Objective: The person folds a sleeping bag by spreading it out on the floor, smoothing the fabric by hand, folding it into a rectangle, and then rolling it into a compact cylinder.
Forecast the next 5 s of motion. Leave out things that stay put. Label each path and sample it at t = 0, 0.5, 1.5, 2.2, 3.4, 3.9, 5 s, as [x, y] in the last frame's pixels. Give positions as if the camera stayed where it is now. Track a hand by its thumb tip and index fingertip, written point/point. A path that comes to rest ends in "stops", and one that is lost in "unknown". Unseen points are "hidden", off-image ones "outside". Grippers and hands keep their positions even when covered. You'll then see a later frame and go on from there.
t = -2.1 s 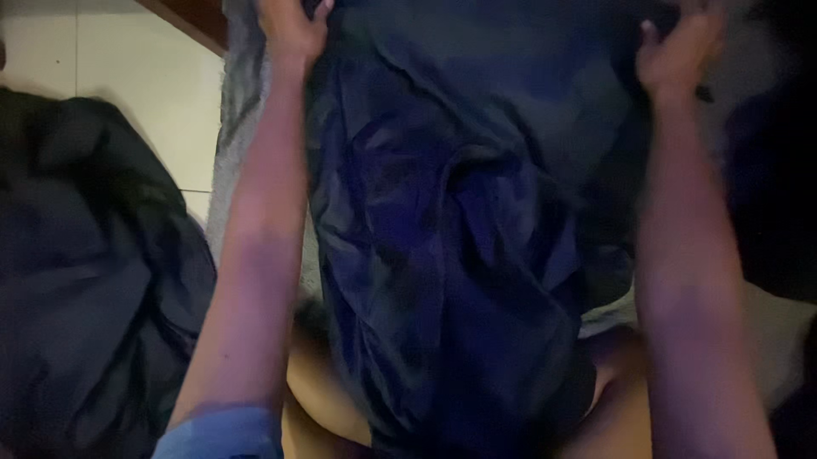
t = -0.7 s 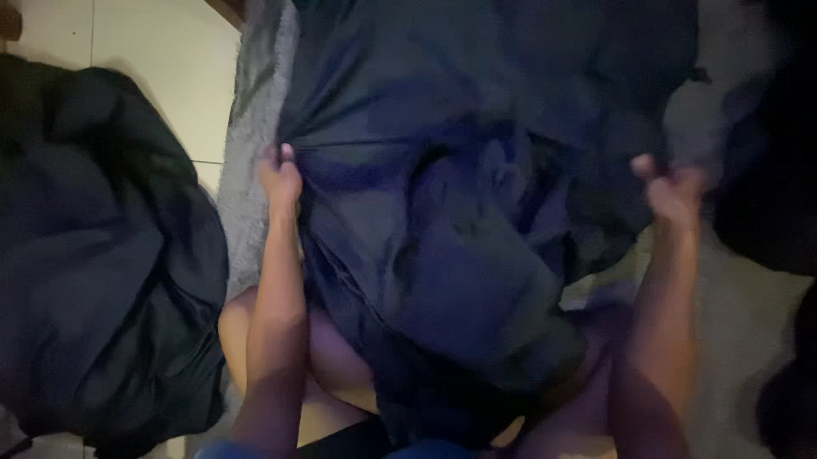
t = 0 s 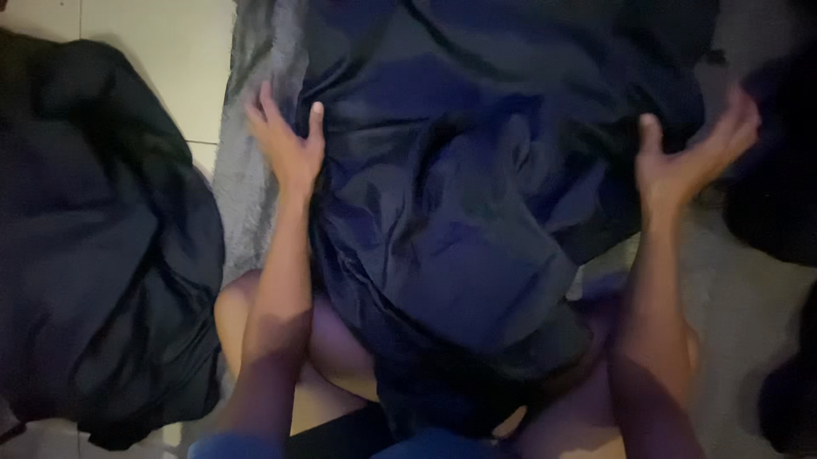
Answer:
dark navy sleeping bag: [492, 159] [495, 185] [492, 173] [482, 169] [482, 150] [482, 171] [480, 162]
left hand: [317, 102]/[268, 81] [426, 275]/[418, 262] [298, 129]/[299, 142] [308, 127]/[293, 133] [345, 3]/outside [355, 162]/[341, 109] [378, 168]/[360, 169]
right hand: [646, 110]/[733, 87] [560, 291]/[536, 269] [652, 175]/[681, 164] [657, 162]/[718, 125] [599, 37]/outside [595, 183]/[594, 116] [623, 186]/[598, 173]

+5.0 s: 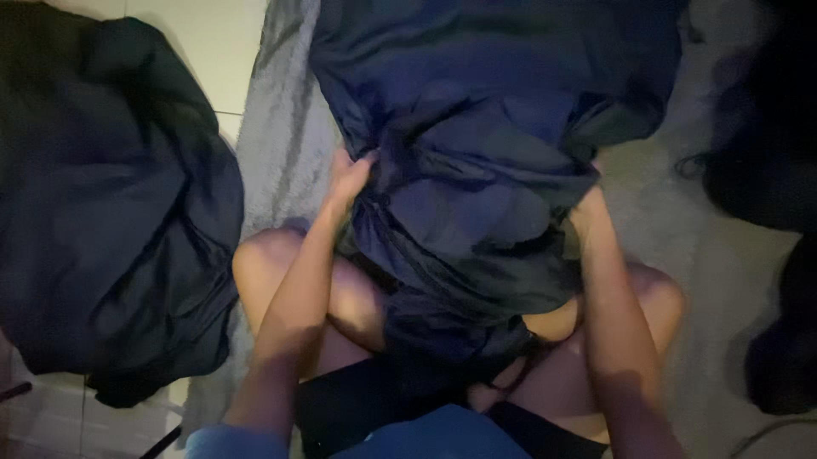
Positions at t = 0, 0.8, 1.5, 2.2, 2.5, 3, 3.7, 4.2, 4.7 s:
dark navy sleeping bag: [483, 140] [482, 147] [483, 155] [484, 189] [476, 248] [478, 286] [508, 253] [487, 259] [461, 274]
left hand: [388, 140]/[371, 143] [353, 148]/[333, 142] [444, 314]/[442, 305] outside/[461, 286] outside/[427, 330] [385, 445]/[456, 401] [357, 300]/[311, 285] [357, 454]/[384, 424] outside
right hand: [616, 168]/[593, 158] [543, 173]/[580, 135] [475, 301]/[472, 255] [564, 288]/[596, 245] [398, 401]/[430, 352] [484, 397]/[535, 305] outside/[813, 241] [419, 347]/[427, 299] [602, 363]/[606, 386]

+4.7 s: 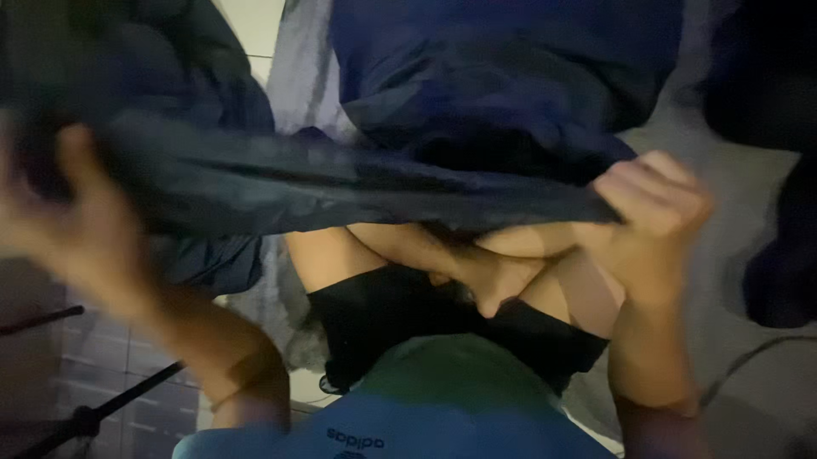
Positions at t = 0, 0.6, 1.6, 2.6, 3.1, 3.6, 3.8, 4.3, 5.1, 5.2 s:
dark navy sleeping bag: [466, 121] [458, 128] [495, 155] [482, 101] [461, 182] [477, 158] [484, 169] [484, 137] [487, 111] [485, 112]
left hand: [83, 147]/[19, 153] [440, 350]/[447, 307] [483, 209]/[486, 186] [303, 158]/[333, 132] [341, 228]/[364, 178] [379, 291]/[383, 296] [348, 218]/[373, 217] [340, 60]/[326, 60] outside outside
right hand: [586, 196]/[589, 215] [534, 171]/[515, 133] [352, 71]/outside [607, 196]/[582, 174] [539, 225]/[511, 175] [583, 322]/[575, 301] [606, 255]/[571, 230] [540, 126]/[546, 109] outside outside/[678, 3]

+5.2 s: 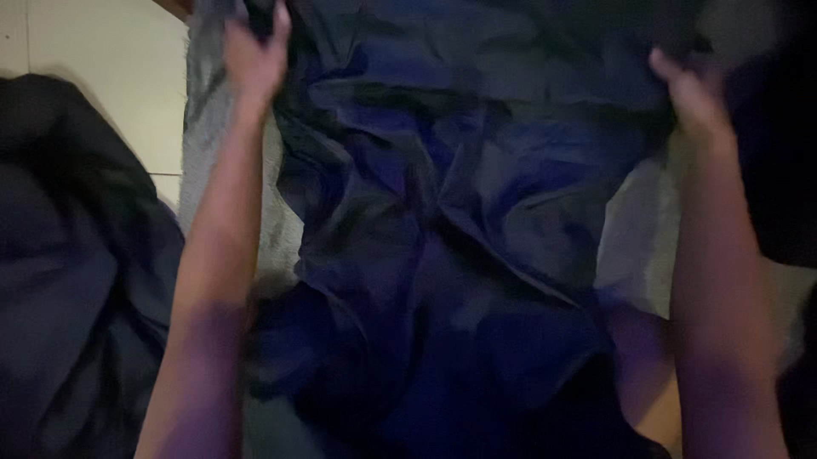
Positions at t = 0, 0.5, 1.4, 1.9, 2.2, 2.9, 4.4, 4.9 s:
dark navy sleeping bag: [460, 204] [453, 222] [460, 245] [458, 242] [464, 238] [463, 243] [466, 251] [468, 291]
left hand: [292, 25]/[244, 20] [269, 136]/[271, 147] [282, 227]/[272, 207] [296, 199]/[261, 172] [238, 221]/[217, 215] [367, 208]/[319, 124] [354, 173]/[330, 122] [353, 276]/[357, 234]
right hand: [654, 55]/[684, 59] [630, 131]/[640, 138] [584, 218]/[624, 200] [587, 208]/[599, 190] [595, 218]/[614, 230] [590, 160]/[621, 126] [535, 186]/[556, 137] [551, 262]/[544, 228]

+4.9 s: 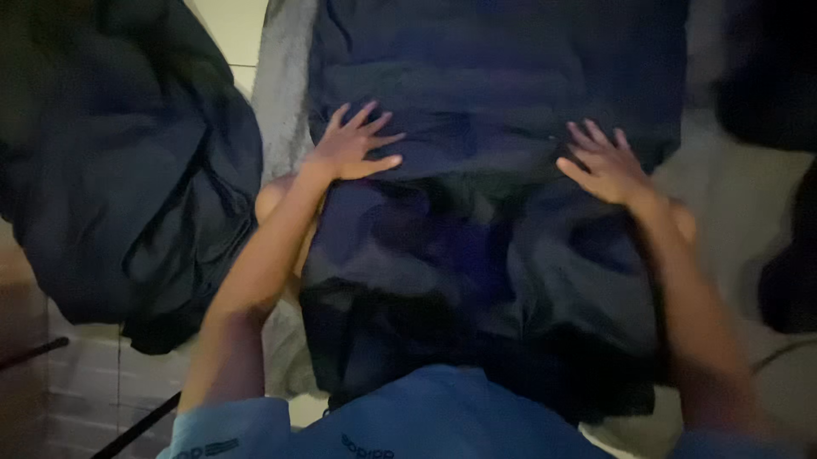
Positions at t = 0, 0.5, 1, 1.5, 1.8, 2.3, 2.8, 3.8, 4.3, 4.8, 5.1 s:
dark navy sleeping bag: [492, 185] [488, 184] [491, 217] [490, 209] [493, 210] [493, 222] [495, 186] [502, 52] [493, 71] [490, 60] [507, 49]
left hand: [395, 158]/[399, 129] [402, 188]/[395, 169] [410, 318]/[430, 276] [383, 353]/[420, 315] [362, 273]/[391, 248] [455, 331]/[437, 290] [207, 255]/[203, 236] [329, 80]/[322, 89] [316, 52]/[313, 42] outside [342, 30]/[324, 24]
right hand: [566, 161]/[561, 135] [549, 196]/[554, 182] [522, 286]/[519, 256] [528, 353]/[512, 318] [556, 308]/[555, 274] [587, 356]/[552, 286] [682, 366]/[656, 321] [631, 81]/[637, 91] [592, 121]/[626, 120] [672, 58]/[671, 50] [684, 38]/[728, 18]

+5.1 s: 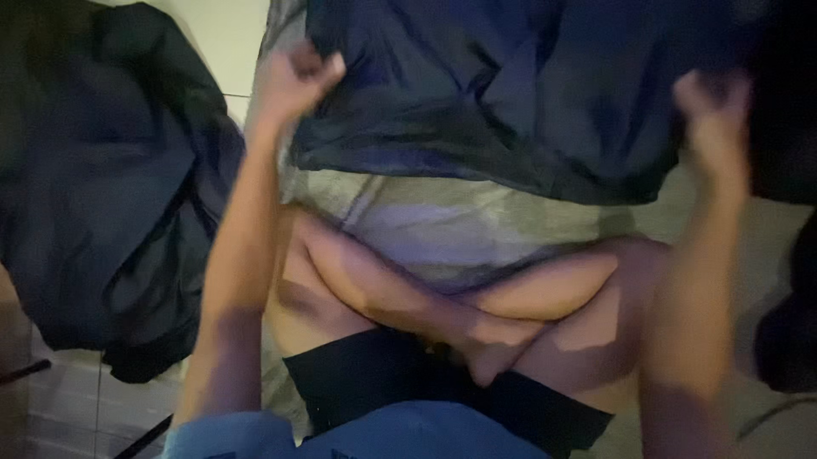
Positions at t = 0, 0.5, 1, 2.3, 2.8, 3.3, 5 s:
dark navy sleeping bag: [504, 83] [501, 85] [488, 115] [493, 162] [489, 178] [486, 214] [490, 157]
left hand: [336, 59]/[319, 50] [353, 92]/[329, 93] [312, 121]/[294, 99] [270, 248]/[234, 209] [266, 326]/[265, 320] [394, 131]/[359, 111] outside
right hand: [686, 79]/[732, 60] [614, 136]/[655, 141] [618, 172]/[656, 167] [635, 298]/[671, 289] [650, 344]/[621, 318] [528, 198]/[529, 145] outside

